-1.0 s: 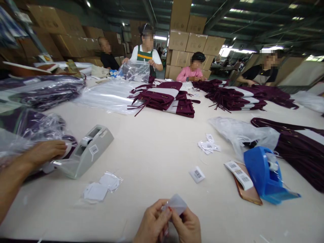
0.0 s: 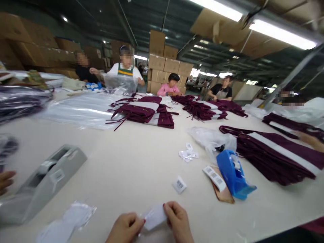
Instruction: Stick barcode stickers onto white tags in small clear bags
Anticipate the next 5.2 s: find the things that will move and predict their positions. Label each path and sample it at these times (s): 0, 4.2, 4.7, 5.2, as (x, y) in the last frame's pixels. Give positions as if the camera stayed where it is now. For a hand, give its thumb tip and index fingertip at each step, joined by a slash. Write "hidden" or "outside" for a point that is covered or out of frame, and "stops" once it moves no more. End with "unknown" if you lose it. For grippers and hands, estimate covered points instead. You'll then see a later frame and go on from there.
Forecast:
white tag in clear bag: (154, 217) (147, 215) stops
gold smartphone: (223, 190) (230, 182) (228, 182) (216, 180)
barcode sticker: (179, 184) hidden hidden outside
right hand: (164, 203)/(164, 215) (234, 192)/(236, 179) (235, 188)/(234, 180) (213, 191)/(212, 186)

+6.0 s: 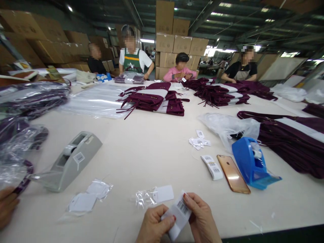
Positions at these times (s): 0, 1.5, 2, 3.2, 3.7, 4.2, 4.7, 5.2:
barcode sticker: (183, 206) (192, 206) (224, 233) (179, 222) (167, 197) (163, 194) stops
white sticker backing paper: (175, 223) (181, 230) (199, 236) hidden hidden hidden hidden hidden
left hand: (175, 217)/(173, 223) (184, 231)/(180, 236) (201, 242)/(203, 233) (176, 221)/(170, 228) (155, 201)/(161, 202) (155, 199)/(158, 203) (155, 201)/(163, 196) (155, 201)/(162, 198)
right hand: (183, 195)/(182, 202) (195, 211)/(189, 204) outside/(229, 209) (192, 217)/(188, 209) (171, 191)/(172, 198) (166, 189)/(167, 195) (167, 189)/(168, 191) (161, 205)/(161, 190)

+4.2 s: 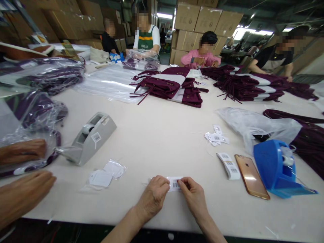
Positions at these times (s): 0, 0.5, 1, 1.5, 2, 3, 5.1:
white tag in clear bag: (171, 183) (172, 182) (172, 182) (173, 184) (163, 188) (157, 190) (227, 124)
barcode sticker: (176, 184) (176, 183) (176, 184) (175, 185) (165, 187) (160, 190) hidden
left hand: (168, 187)/(170, 192) (168, 189)/(175, 186) (167, 189)/(174, 188) (163, 191)/(164, 174) (160, 191)/(162, 174) (146, 189)/(144, 192) (99, 182)/(91, 176)
right hand: (179, 180)/(179, 185) (180, 180)/(180, 182) (174, 194)/(174, 180) (182, 195)/(185, 181) (174, 193)/(172, 180) (164, 190)/(162, 184) unknown

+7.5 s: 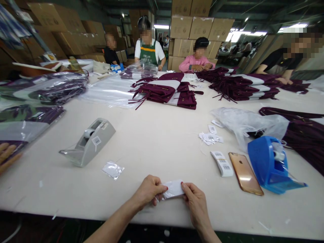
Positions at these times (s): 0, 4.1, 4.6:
strip of barcode stickers: (222, 163) hidden (234, 175)
left hand: (167, 186)/(162, 192) (221, 178)/(227, 168) (221, 173)/(227, 167)
right hand: (182, 182)/(180, 191) (237, 160)/(238, 156) (237, 180)/(229, 182)

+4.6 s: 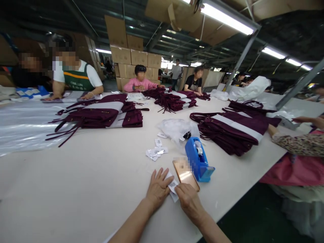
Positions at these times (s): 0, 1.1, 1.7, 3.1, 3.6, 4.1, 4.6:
strip of barcode stickers: (173, 187) (184, 199) outside (134, 231) (130, 227) stops
left hand: (169, 187)/(173, 177) (160, 183)/(166, 183) outside (125, 238)/(130, 240) outside outside outside
right hand: (178, 189)/(175, 194) (196, 217)/(187, 210) outside outside outside/(125, 240) outside (113, 235)/outside

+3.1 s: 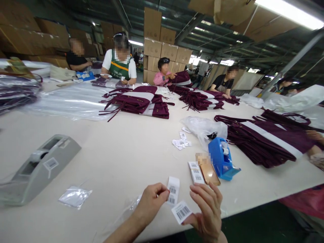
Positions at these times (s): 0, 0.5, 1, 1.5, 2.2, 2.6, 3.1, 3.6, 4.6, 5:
white tag in clear bag: (129, 209) (129, 209) (129, 209) (133, 198) (132, 198) (132, 198) (129, 197) (130, 196) (134, 193) (133, 196)
barcode sticker: (182, 213) (161, 203) (155, 198) (151, 197) (149, 199) (149, 197) (148, 199) (147, 201) hidden hidden
left hand: (169, 192)/(170, 195) (157, 203)/(154, 210) (135, 201)/(140, 193) (138, 210)/(144, 208) (136, 211)/(138, 216) (136, 211)/(138, 215) (135, 211)/(139, 215) (136, 211)/(139, 215) (140, 213)/(145, 203) (139, 213)/(145, 204)
right hand: (185, 223)/(190, 194) (169, 204)/(171, 192) (160, 196)/(160, 201) (155, 190)/(157, 197) (153, 192)/(155, 199) (153, 191)/(154, 198) (151, 191)/(153, 200) (150, 192)/(152, 201) (148, 204)/(149, 197) (147, 215)/(145, 201)

